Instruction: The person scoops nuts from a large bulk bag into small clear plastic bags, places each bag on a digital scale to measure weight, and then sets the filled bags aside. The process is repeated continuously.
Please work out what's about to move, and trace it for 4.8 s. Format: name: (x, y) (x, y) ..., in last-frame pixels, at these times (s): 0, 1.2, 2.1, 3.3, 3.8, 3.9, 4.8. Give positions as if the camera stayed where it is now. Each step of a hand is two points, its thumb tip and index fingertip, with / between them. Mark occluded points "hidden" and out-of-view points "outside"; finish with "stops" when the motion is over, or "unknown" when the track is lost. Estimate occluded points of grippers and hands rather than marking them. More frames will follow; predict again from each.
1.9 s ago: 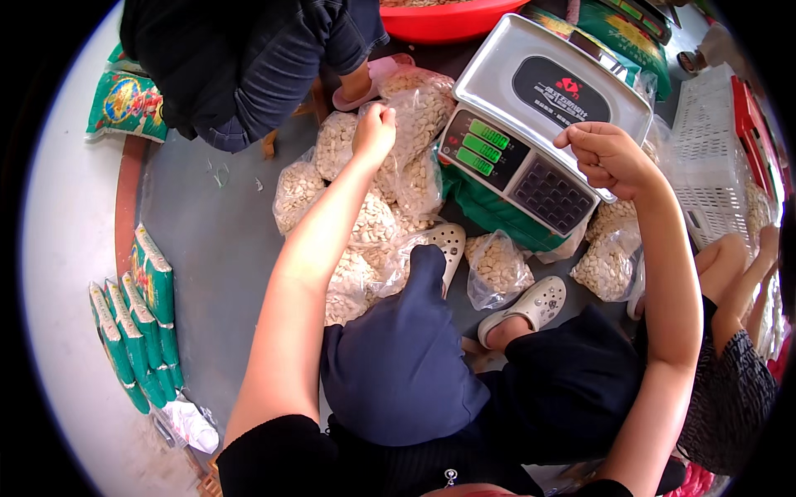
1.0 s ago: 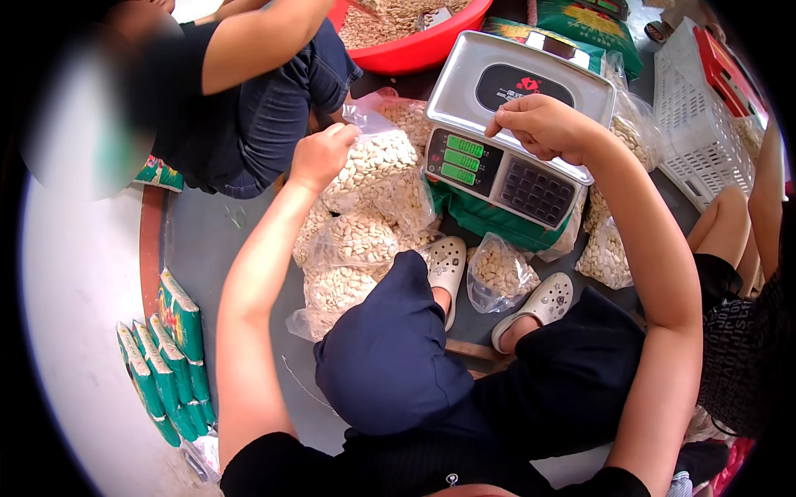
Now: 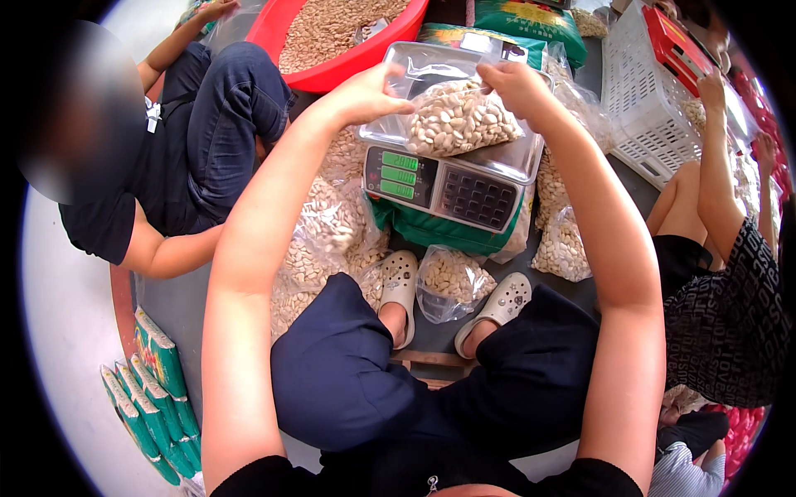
clear plastic bag of nuts: (460, 117) (421, 105) stops
left hand: (413, 95)/(405, 84) (396, 77)/(396, 91) (434, 293)/(404, 298) (427, 293)/(419, 305) (421, 296)/(414, 308) (422, 295)/(413, 308) (428, 291)/(420, 305)
right hand: (475, 67)/(483, 91) (442, 77)/(450, 71) (447, 44)/(458, 53) (492, 66)/(494, 66) (446, 74)/(452, 61) (446, 70)/(455, 62) (468, 66)/(464, 87)

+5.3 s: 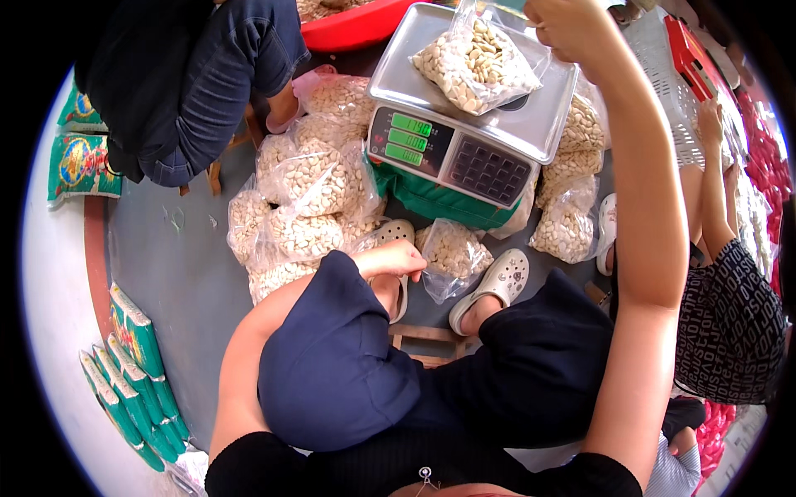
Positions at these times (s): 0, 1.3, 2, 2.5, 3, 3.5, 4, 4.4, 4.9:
clear plastic bag of nuts: (476, 63) (476, 63) (476, 63) (567, 107) (591, 231) (575, 220) stops
clear plastic bag of nuts: hidden hidden hidden hidden hidden (320, 178) (326, 186) (402, 130) (501, 80)
left hand: (424, 266)/(416, 279) (431, 262)/(422, 276) (436, 101)/(403, 90) (514, 56)/(535, 55) (561, 233)/(570, 225) (318, 224)/(291, 203) (300, 172)/(306, 162) (341, 76)/(358, 58) (423, 4)/(417, 15)
right hand: outside (447, 235)/(454, 250) (527, 43)/(583, 35) (637, 76)/(630, 71) (645, 201)/(644, 204) (491, 183)/(495, 182) (451, 229)/(455, 215) (453, 146)/(456, 147) (532, 62)/(546, 70)

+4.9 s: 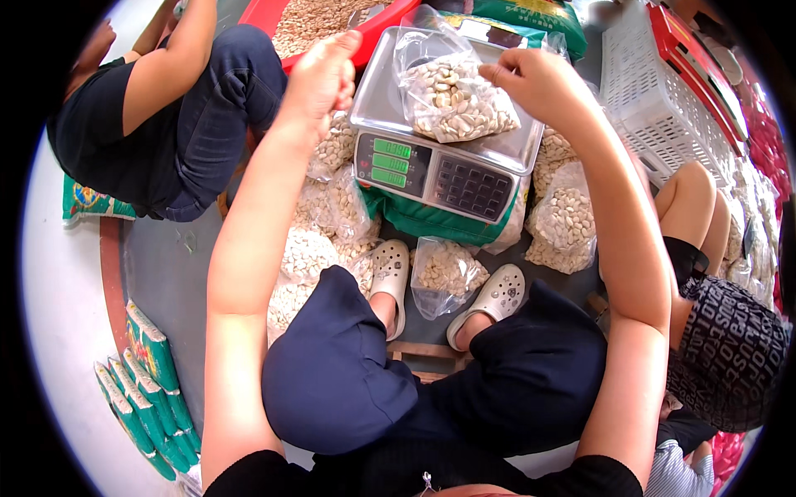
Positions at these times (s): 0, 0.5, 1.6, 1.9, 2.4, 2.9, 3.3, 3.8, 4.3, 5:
clear plastic bag of nuts: (455, 97) (434, 113) (433, 98) (442, 77) (442, 91) stops
left hand: (365, 37)/(366, 46) (389, 69)/(372, 63) (429, 156)/(432, 148) (454, 119)/(462, 96) (414, 260)/(399, 265) (426, 279)/(410, 295) (417, 275)/(408, 291) (414, 280)/(407, 293) (421, 252)/(409, 259) (423, 272)/(415, 275)
right hand: (480, 73)/(501, 78) (402, 66)/(417, 60) (456, 91)/(459, 60) (448, 55)/(451, 50) (450, 49)/(456, 43) (439, 33)/(455, 53) (431, 267)/(436, 270) (420, 274)/(427, 283) outside/(453, 37) outside/(460, 17)

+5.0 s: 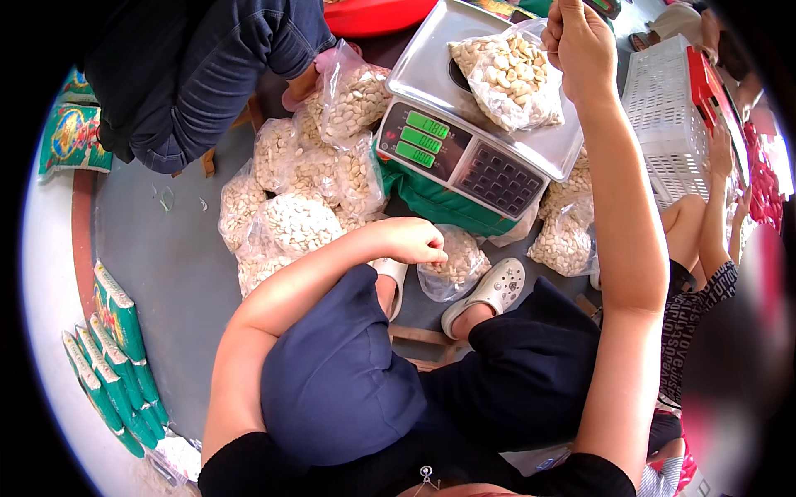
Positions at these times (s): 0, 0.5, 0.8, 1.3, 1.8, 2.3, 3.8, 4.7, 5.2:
clear plastic bag of nuts: (510, 78) (510, 78) (510, 78) (510, 78) (510, 78) (584, 124) (574, 226) stops
clear plastic bag of nuts: (354, 99) (354, 99) (354, 99) (354, 99) (354, 99) hidden (326, 133) (518, 85) (499, 76)
left hand: (442, 260)/(430, 262) (439, 252)/(428, 257) (442, 256)/(431, 261) (437, 246)/(426, 253) (430, 190)/(412, 196) (563, 62)/(559, 68) (295, 81)/(305, 90) (503, 32)/(513, 27) (464, 23)/(486, 29)
right hand: outside/(558, 20) outside/(573, 24) outside/(575, 20) (640, 13)/(646, 74) (549, 67)/(581, 94) (661, 119)/(667, 132) (483, 139)/(500, 142) (516, 76)/(542, 87) (560, 54)/(575, 69)

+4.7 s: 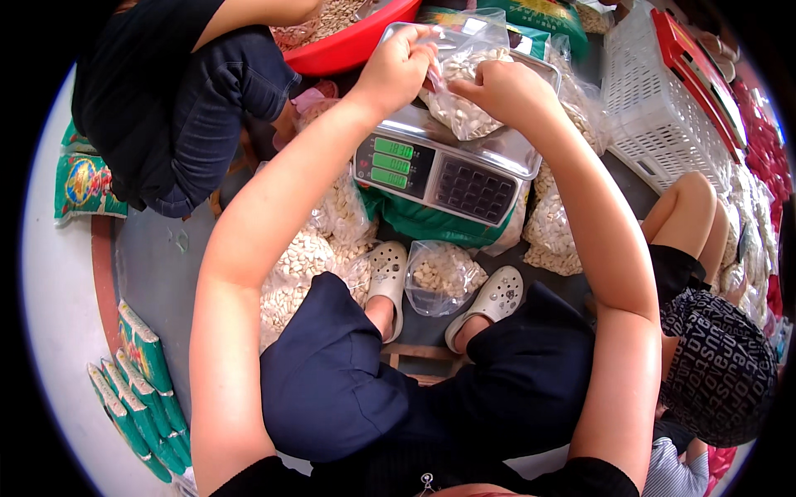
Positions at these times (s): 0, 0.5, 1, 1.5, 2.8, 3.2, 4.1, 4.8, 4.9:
clear plastic bag of nuts: (466, 93) (444, 89) (438, 111) (441, 103) (434, 99) (434, 99) (434, 99) (510, 154) (533, 187)
left hand: (434, 47)/(446, 38) (397, 48)/(420, 47) (389, 71)/(399, 60) (397, 259)/(403, 260) (411, 265)/(417, 267) (419, 274)/(385, 288) (412, 277)/(391, 289) stops
right hand: (458, 85)/(492, 89) (489, 52)/(514, 61) (429, 76)/(438, 63) (418, 51)/(434, 47) (417, 35)/(441, 62) (438, 243)/(450, 264) (462, 130)/(474, 70) (592, 112)/(614, 127) (611, 133)/(631, 150)

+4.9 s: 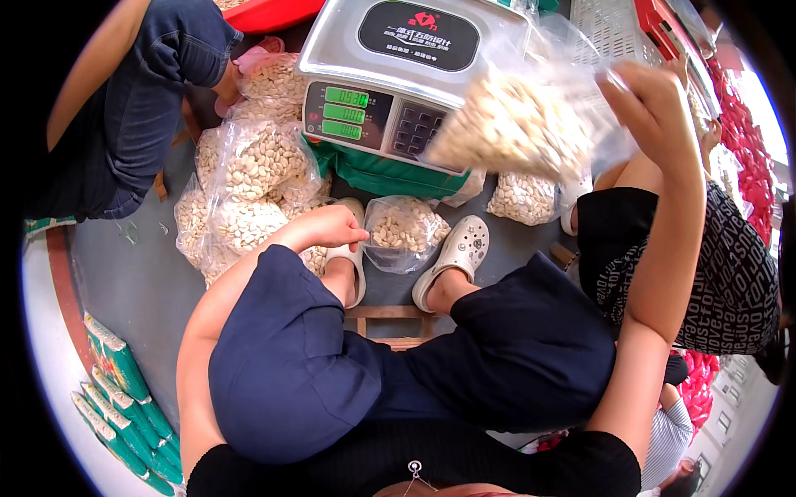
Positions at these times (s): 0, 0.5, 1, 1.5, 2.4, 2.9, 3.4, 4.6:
clear plastic bag of nuts: (516, 124) (526, 181) (519, 182) stops
clear plastic bag of nuts: (262, 162) (262, 162) (244, 150) (408, 26) (418, 37) (426, 12) (415, 27) (378, 33)
left hand: (367, 237)/(351, 251) (272, 152)/(243, 147) (200, 144)/(199, 144) outside (396, 26)/(389, 25) (399, 47)/(408, 28) (371, 46)/(373, 49) (378, 232)/(345, 248)
right hand: (594, 76)/(612, 96) (563, 178)/(576, 181) (507, 150)/(511, 141) (483, 54)/(487, 45) outside outside/(496, 1) (394, 13)/(395, 2) (384, 17)/(392, 33)

